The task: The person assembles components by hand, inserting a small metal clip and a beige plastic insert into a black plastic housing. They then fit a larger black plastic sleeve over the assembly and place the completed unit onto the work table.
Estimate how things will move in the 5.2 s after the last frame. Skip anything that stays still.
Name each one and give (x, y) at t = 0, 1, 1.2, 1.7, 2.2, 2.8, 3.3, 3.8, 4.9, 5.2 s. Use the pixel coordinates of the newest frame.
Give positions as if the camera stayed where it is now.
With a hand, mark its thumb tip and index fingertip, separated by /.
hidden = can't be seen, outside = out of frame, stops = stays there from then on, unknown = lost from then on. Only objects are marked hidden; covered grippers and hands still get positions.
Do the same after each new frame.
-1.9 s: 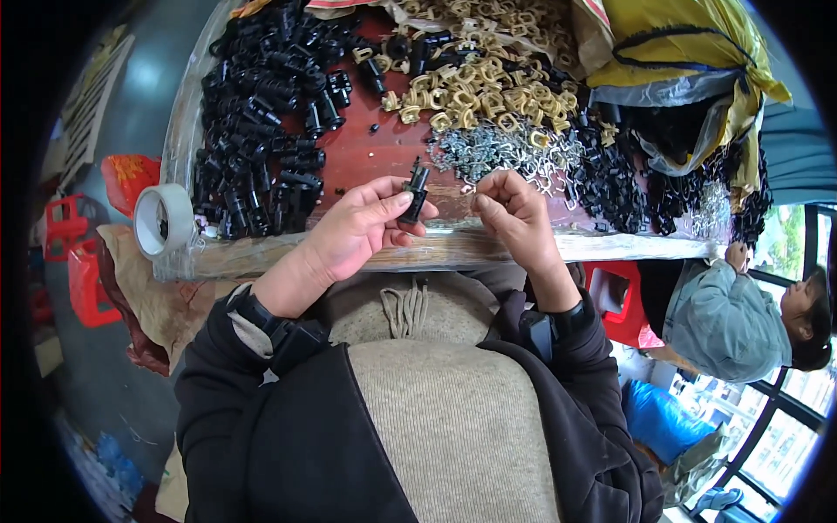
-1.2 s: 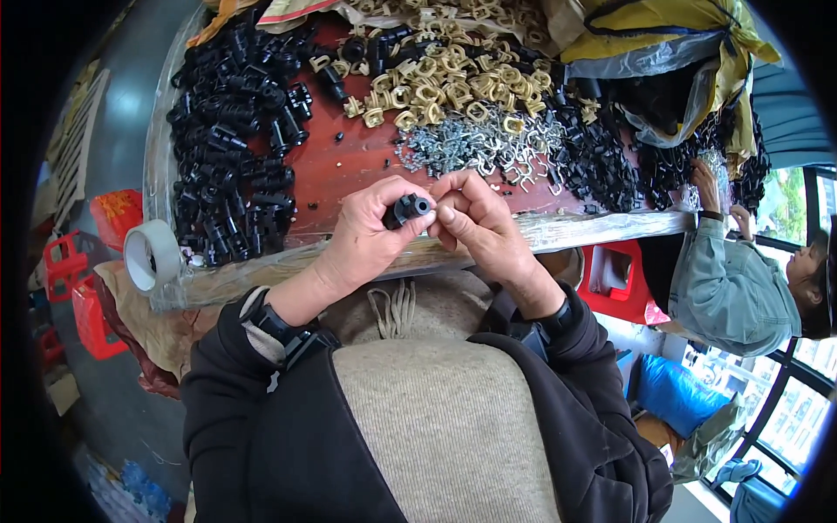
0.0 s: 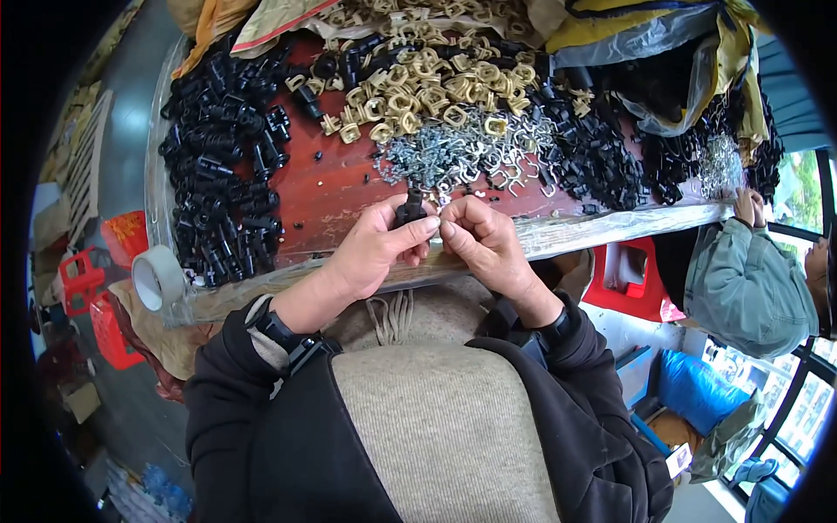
black plastic housing: (412, 213) (413, 250) (415, 248) (435, 236) (435, 244) (415, 247) (439, 222) (438, 208) (435, 198) (449, 215)
small U-shaped metal clip: hidden hidden hidden hidden hidden hidden hidden (495, 192) (460, 213) (460, 226)
left hand: (427, 221)/(433, 218) (405, 264)/(424, 254) (407, 262)/(423, 254) (424, 247)/(437, 244) (413, 253)/(433, 243) (390, 253)/(410, 246) (420, 225)/(435, 220) (414, 213)/(433, 203) (420, 208)/(436, 195) (426, 220)/(444, 210)
right hand: (443, 227)/(445, 227) (420, 268)/(423, 265) (421, 264)/(424, 260) (442, 252)/(445, 245) (511, 171)/(515, 164) (507, 165)/(513, 157) (516, 174)/(519, 162) (510, 180)/(508, 171) (473, 204)/(474, 211) (474, 221)/(482, 215)

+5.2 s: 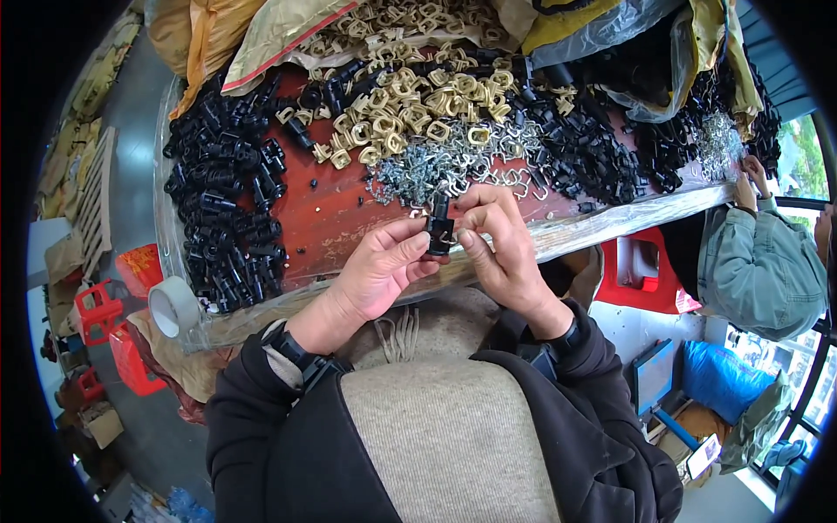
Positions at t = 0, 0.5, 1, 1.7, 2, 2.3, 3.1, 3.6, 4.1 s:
black plastic housing: (439, 228) (422, 254) (423, 237) (416, 221) (389, 238) (394, 242) (441, 234) (420, 265) (443, 258)
small U-shaped metal clip: (449, 238) (423, 272) (422, 249) hidden hidden hidden hidden hidden hidden
beige plastic insert: (479, 135) (479, 135) (479, 135) (463, 202) (422, 240) (421, 251) (444, 242) (423, 275) (445, 263)
left hand: (417, 235)/(435, 224) (404, 264)/(425, 255) (407, 250)/(425, 243) (400, 233)/(420, 220) (375, 255)/(398, 233) (381, 260)/(400, 239) (421, 242)/(438, 231) (396, 271)/(421, 264) (428, 264)/(443, 263)
right hand: (462, 231)/(469, 225) (433, 267)/(437, 263) (496, 161)/(494, 148) (481, 193)/(473, 208) (436, 243)/(432, 253) (432, 250)/(434, 247) (458, 233)/(454, 233) (438, 267)/(438, 265) (455, 262)/(458, 259)

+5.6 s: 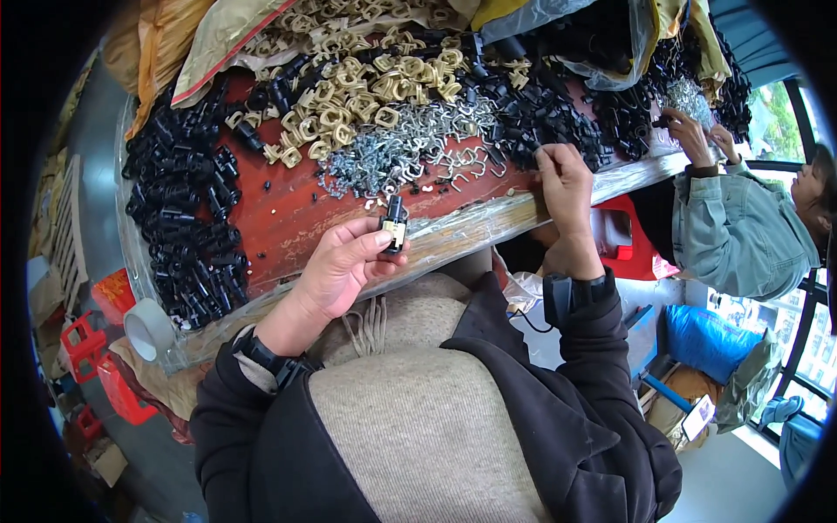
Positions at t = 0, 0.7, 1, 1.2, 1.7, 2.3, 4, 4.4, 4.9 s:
black plastic housing: (394, 226) (373, 256) (383, 240) (386, 227) (387, 238) (373, 284) hidden hidden hidden
beige plastic insert: (392, 234) (384, 244) (380, 249) (381, 234) (382, 247) (370, 276) hidden hidden hidden
large black plastic sleeve: (510, 48) (510, 48) (510, 48) (510, 48) (528, 74) (418, 283) (445, 295) (549, 283) hidden
left hand: (382, 234)/(396, 229) (368, 265)/(385, 253) (376, 251)/(395, 246) (377, 237)/(396, 233) (378, 251)/(386, 229) (372, 290)/(383, 263) (354, 233)/(373, 221) (325, 222)/(339, 199) (233, 240)/(219, 222)
right hand: (536, 154)/(537, 152) (379, 253)/(386, 251) (414, 219)/(420, 218) (519, 87)/(522, 82) (526, 92)/(542, 71) (423, 306)/(418, 262) (478, 300)/(418, 251) (558, 279)/(545, 243) (473, 195)/(471, 184)

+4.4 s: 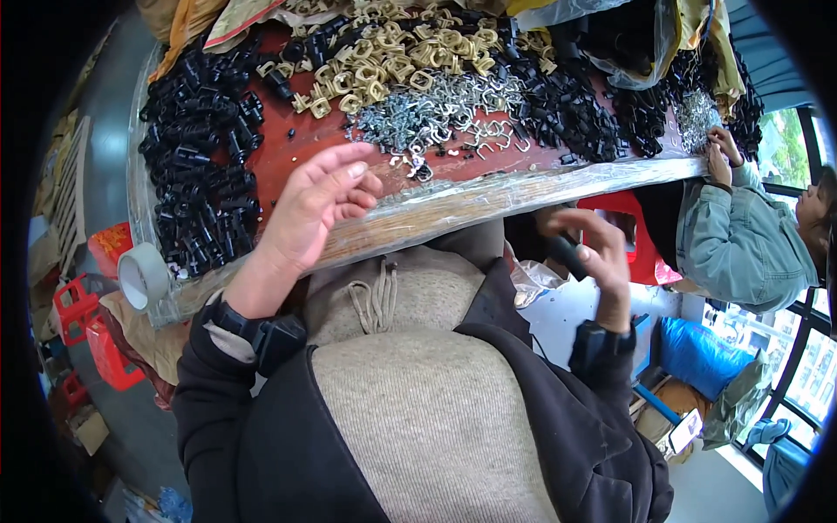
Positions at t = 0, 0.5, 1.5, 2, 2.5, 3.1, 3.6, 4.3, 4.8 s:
black plastic housing: hidden hidden (256, 198) (289, 187) (288, 193) (385, 194) (395, 197) (366, 193) (395, 169)
left hand: (353, 166)/(366, 150) (248, 185)/(236, 164) (242, 198)/(255, 183) (278, 193)/(288, 177) (298, 210)/(308, 182) (364, 198)/(391, 186) (384, 202)/(405, 196) (350, 203)/(366, 192) (376, 183)/(392, 172)
right hand: (578, 250)/(564, 219) (498, 165)/(497, 153) (406, 150)/(404, 144) (418, 156)/(418, 152) (403, 152)/(407, 146) (396, 210)/(395, 203) (404, 213)/(404, 204) (437, 148)/(442, 141) (442, 156)/(445, 163)

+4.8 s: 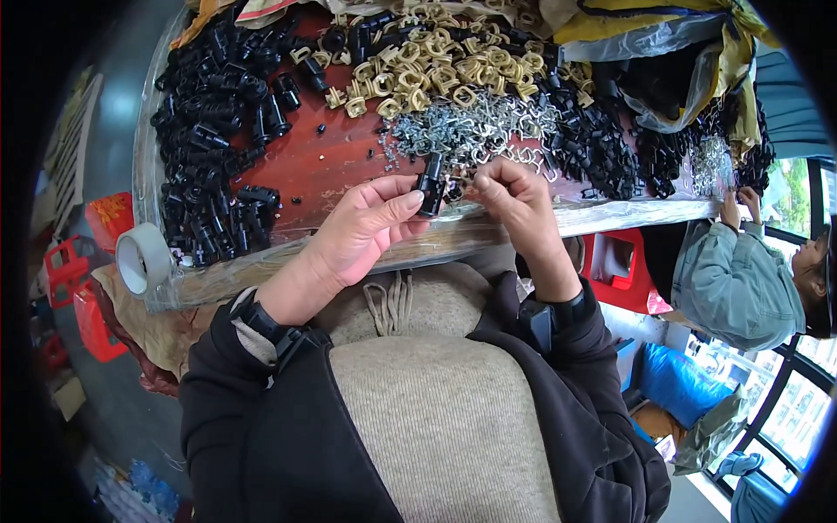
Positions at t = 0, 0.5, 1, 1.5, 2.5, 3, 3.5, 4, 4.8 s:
black plastic housing: (430, 186) (401, 178) (399, 203) (449, 210) (417, 217) (404, 209) (328, 48) (315, 27) (373, 34)
small U-shaped metal clip: (466, 183) (427, 196) (420, 219) (462, 217) hidden hidden hidden hidden hidden
left hand: (411, 198)/(426, 187) (380, 190)/(403, 177) (374, 210)/(403, 198) (429, 215)/(443, 205) (404, 234)/(421, 222) (394, 227)/(409, 212) (333, 65)/(332, 54) (328, 40)/(322, 30) (383, 47)/(377, 34)
right hand: (477, 178)/(477, 185) (433, 203)/(437, 212) (423, 216)/(430, 219) (472, 217)/(478, 218) (430, 238)/(429, 237) (417, 228)/(419, 221) (450, 224)/(455, 213) stops

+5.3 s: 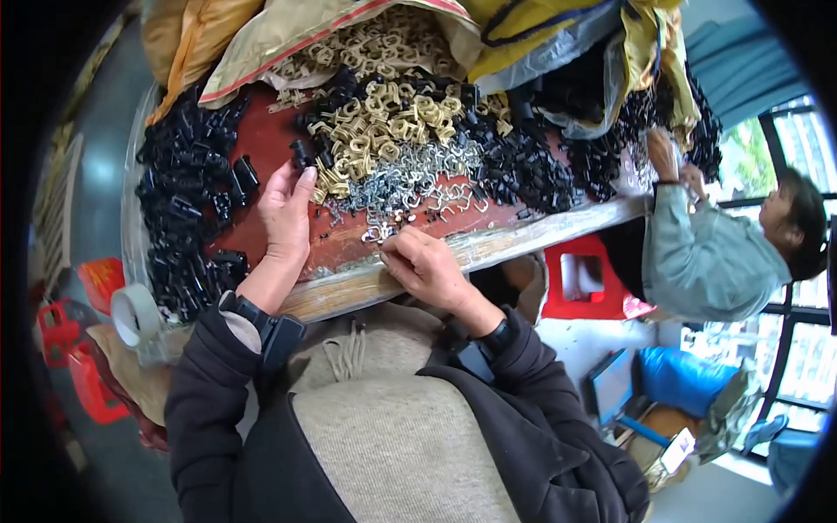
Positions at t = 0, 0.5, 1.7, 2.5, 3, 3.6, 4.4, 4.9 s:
black plastic housing: (302, 157) (338, 159) (310, 192) (355, 205) (350, 207) (359, 225) (374, 205) (362, 214)
left hand: (308, 171)/(300, 157) (349, 174)/(335, 155) (314, 205)/(313, 195) (348, 220)/(352, 211) (343, 217)/(346, 210) (348, 233)/(352, 226) (363, 219)/(369, 215) (348, 225)/(354, 221)
right hand: (387, 259)/(389, 253) (389, 260)/(391, 254) (387, 254)/(390, 247) (380, 240)/(388, 231) (377, 238)/(382, 233) (379, 245)/(388, 239) (440, 204)/(446, 199) (424, 201)/(433, 194)

